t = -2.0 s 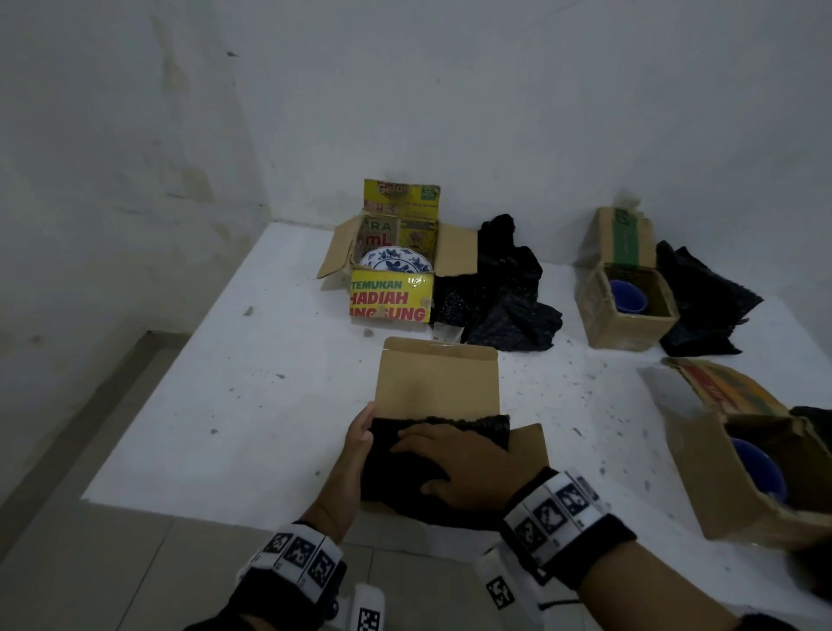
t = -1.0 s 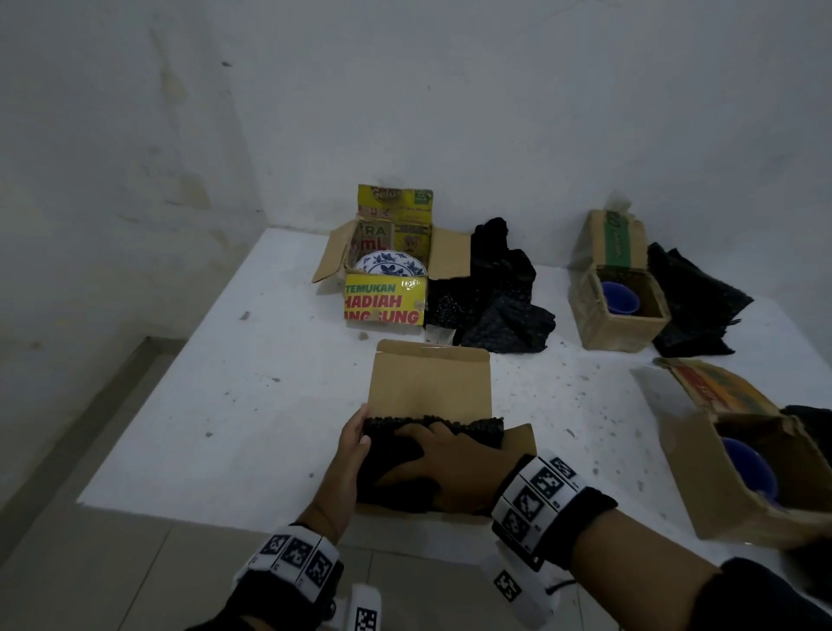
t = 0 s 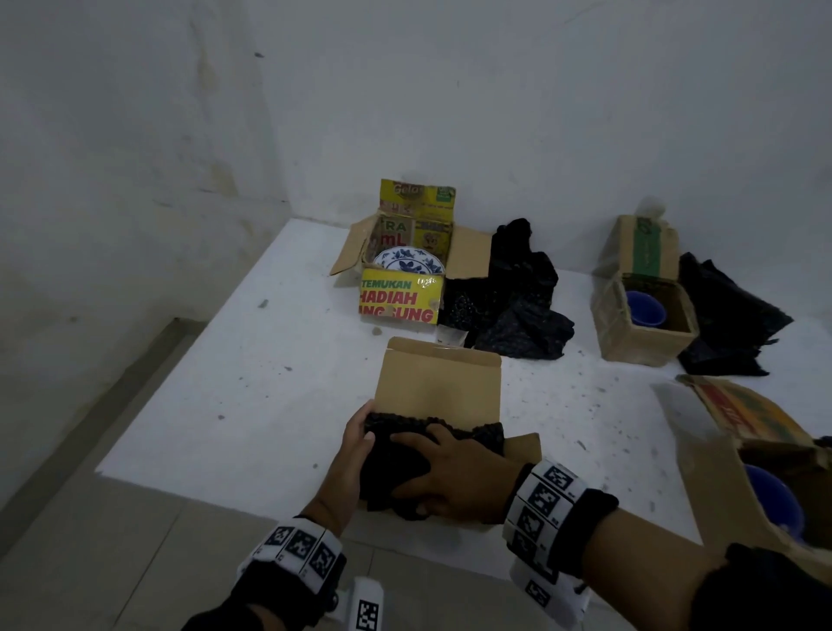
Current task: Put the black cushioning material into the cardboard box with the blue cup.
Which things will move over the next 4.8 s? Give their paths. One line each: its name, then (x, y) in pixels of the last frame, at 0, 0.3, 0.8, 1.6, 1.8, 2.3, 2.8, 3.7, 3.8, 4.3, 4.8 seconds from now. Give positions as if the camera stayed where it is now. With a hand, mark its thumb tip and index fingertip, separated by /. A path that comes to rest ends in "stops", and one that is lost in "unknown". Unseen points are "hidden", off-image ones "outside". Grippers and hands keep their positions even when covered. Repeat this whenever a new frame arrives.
right hand: (413, 505)/(389, 493) (415, 497)/(385, 490) (423, 505)/(403, 506) (416, 497)/(402, 498) (413, 501)/(402, 498) (410, 506)/(407, 435) (426, 472)/(427, 434) (475, 481)/(430, 447) (476, 497)/(434, 451) (407, 484)/(426, 431) (379, 473)/(386, 430)

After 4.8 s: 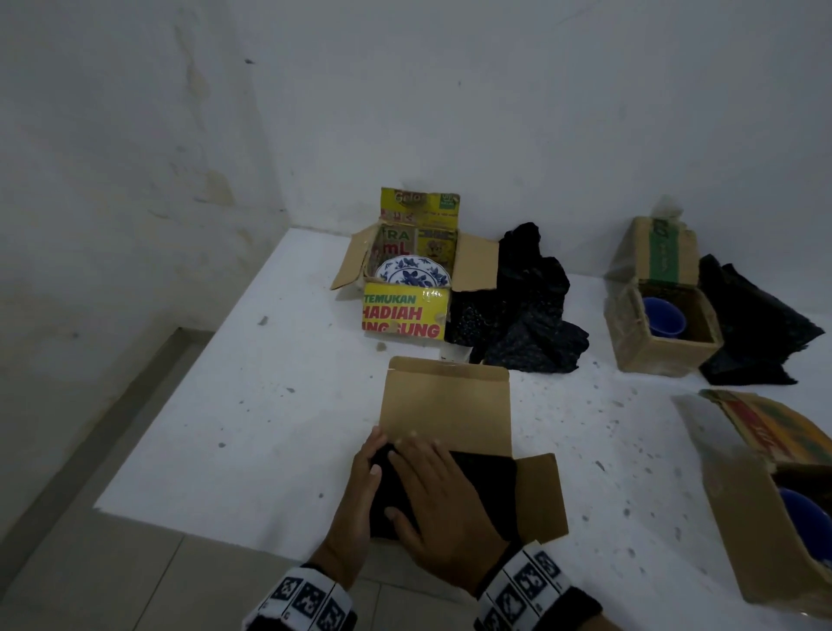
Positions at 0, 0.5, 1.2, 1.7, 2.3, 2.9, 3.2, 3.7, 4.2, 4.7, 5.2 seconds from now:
plain brown cardboard box: (446, 462) (448, 460) (442, 462) (442, 460) (442, 482) (437, 488) (426, 484) (419, 482) (421, 476) (424, 474) (446, 495)
left hand: (379, 467)/(389, 435) (361, 462)/(363, 433) (396, 542)/(404, 490) (400, 531)/(378, 437) (394, 522)/(358, 428) (396, 530)/(391, 467) (416, 555)/(384, 460) (415, 549)/(384, 447) (412, 551)/(379, 442) (410, 556)/(380, 443) (445, 451)/(429, 413)
right hand: (386, 509)/(392, 460) (403, 490)/(405, 448) (492, 506)/(480, 482) (484, 500)/(522, 416) (497, 503)/(514, 460) (455, 557)/(495, 485) (435, 554)/(471, 488) (409, 540)/(471, 512) (398, 545)/(464, 511) (455, 600)/(479, 508) (472, 471)/(472, 445)

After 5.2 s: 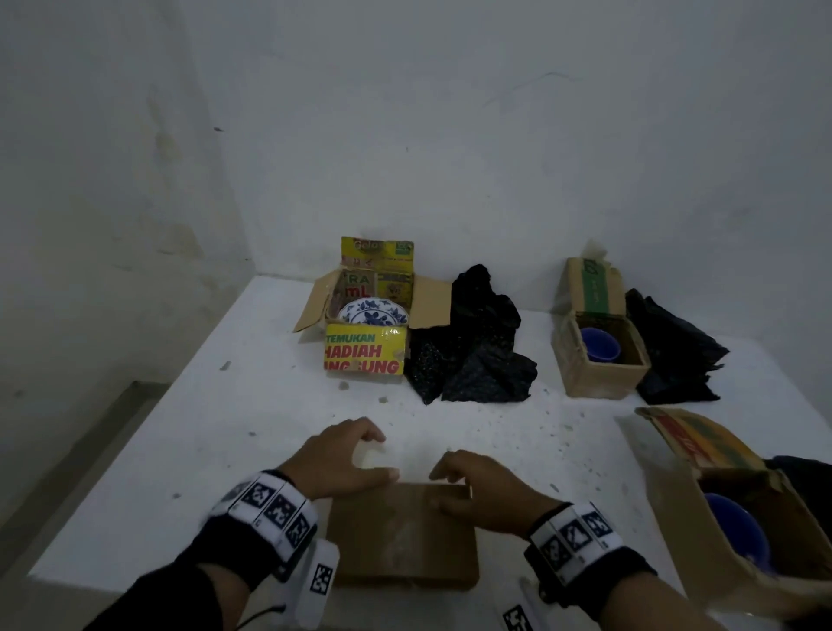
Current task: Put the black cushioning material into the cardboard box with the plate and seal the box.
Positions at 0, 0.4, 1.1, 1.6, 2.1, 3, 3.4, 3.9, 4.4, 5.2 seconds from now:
crumpled black cushioning piece: (490, 376) (486, 369) (491, 359) (426, 273) (371, 298) (353, 297) (355, 302) stops
left hand: (401, 477)/(387, 443) (483, 392)/(485, 361) (482, 352)/(489, 341) (424, 267)/(415, 254) (326, 281)/(328, 267) (331, 287)/(333, 272) (329, 280)/(334, 272) (328, 283)/(332, 273) stops
right hand: (430, 497)/(429, 473) (500, 385)/(504, 347) (500, 366)/(506, 359) (431, 280)/(438, 261) (379, 292)/(372, 282) (349, 301)/(346, 297) (372, 341)/(360, 319) (365, 332)/(347, 302) (371, 335)/(361, 310) (371, 339)/(346, 297)

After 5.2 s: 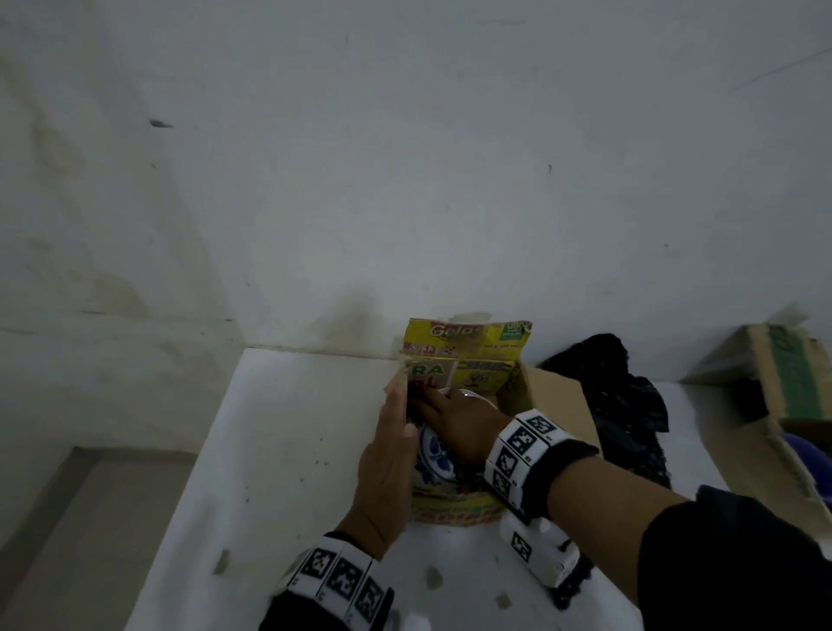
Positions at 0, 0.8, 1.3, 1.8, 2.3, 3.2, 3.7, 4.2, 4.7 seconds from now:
crumpled black cushioning piece: (628, 415) (616, 434) (614, 429) (701, 369) (557, 383) (423, 451) (420, 456) (417, 460) (412, 458)
left hand: (414, 424)/(402, 378) (658, 470)/(659, 414) (642, 447)/(653, 397) (748, 375)/(772, 376) (583, 409)/(608, 384) unknown
right hand: (454, 466)/(405, 392) (628, 454)/(645, 411) (661, 436)/(644, 423) (767, 386)/(774, 341) (592, 383)/(596, 380) (436, 462)/(455, 478) unknown

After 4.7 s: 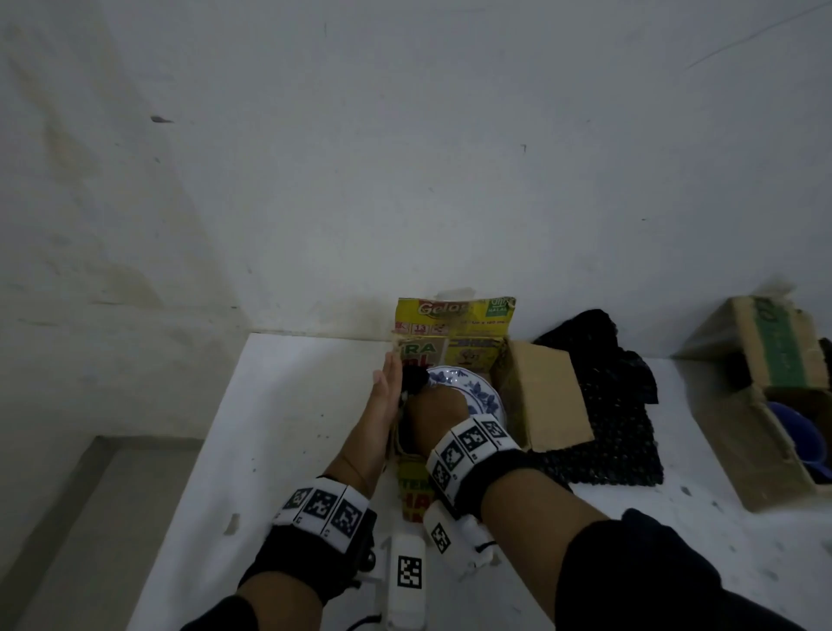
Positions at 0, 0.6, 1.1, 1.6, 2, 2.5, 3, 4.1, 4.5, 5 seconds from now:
small black cushioning piece: (585, 529) (585, 529) (585, 529) (585, 529) (586, 514) (625, 518) (674, 445) (484, 372) (482, 371) (501, 373)
right hand: (406, 438)/(426, 425) (416, 434)/(401, 430) (417, 433)/(418, 413) (590, 415)/(569, 423) (578, 509)/(578, 508) (614, 505)/(647, 510) (645, 451)/(656, 434) (462, 409)/(471, 368) (452, 404)/(459, 366) (478, 375)/(469, 363)

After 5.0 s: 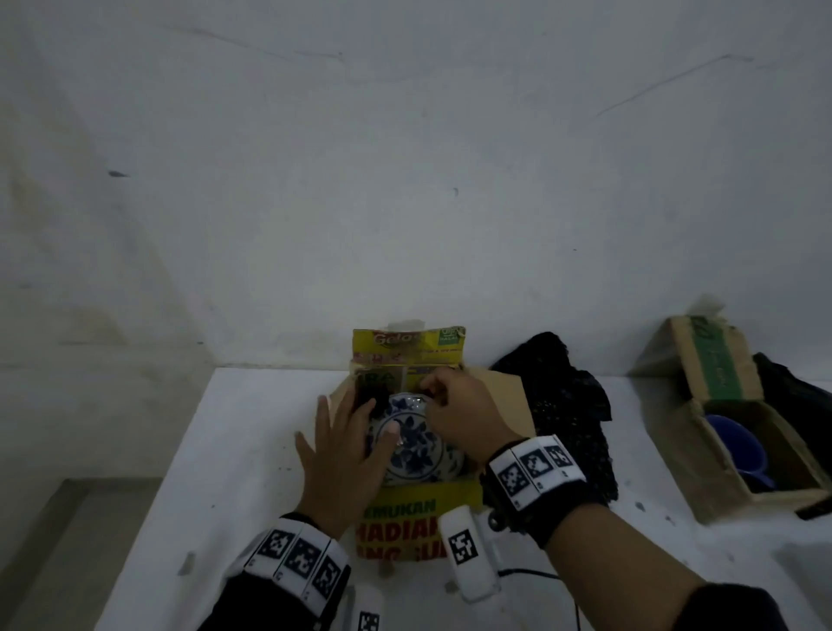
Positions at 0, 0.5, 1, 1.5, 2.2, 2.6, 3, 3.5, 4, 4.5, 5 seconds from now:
crumpled black cushioning piece: hidden (568, 382) (551, 382) (598, 344) (484, 376) (432, 396) (427, 411) (454, 448) (442, 459) (440, 465) (448, 478)
left hand: (400, 419)/(381, 393) (574, 396)/(575, 375) (559, 399)/(568, 366) (606, 356)/(607, 324) (480, 363)/(476, 343) (428, 418)/(424, 391) (437, 434)/(413, 416) (348, 376)/(377, 370) (332, 383)/(361, 368) (340, 396)/(354, 370) (360, 388)/(368, 369)
right hand: (431, 400)/(424, 389) (596, 399)/(597, 381) (579, 401)/(579, 389) (634, 346)/(642, 343) (496, 353)/(487, 323) (439, 382)/(426, 382) (426, 435)/(416, 410) (454, 440)/(459, 440) (436, 448)/(425, 436) (441, 456)/(449, 457) (425, 454)/(384, 415)

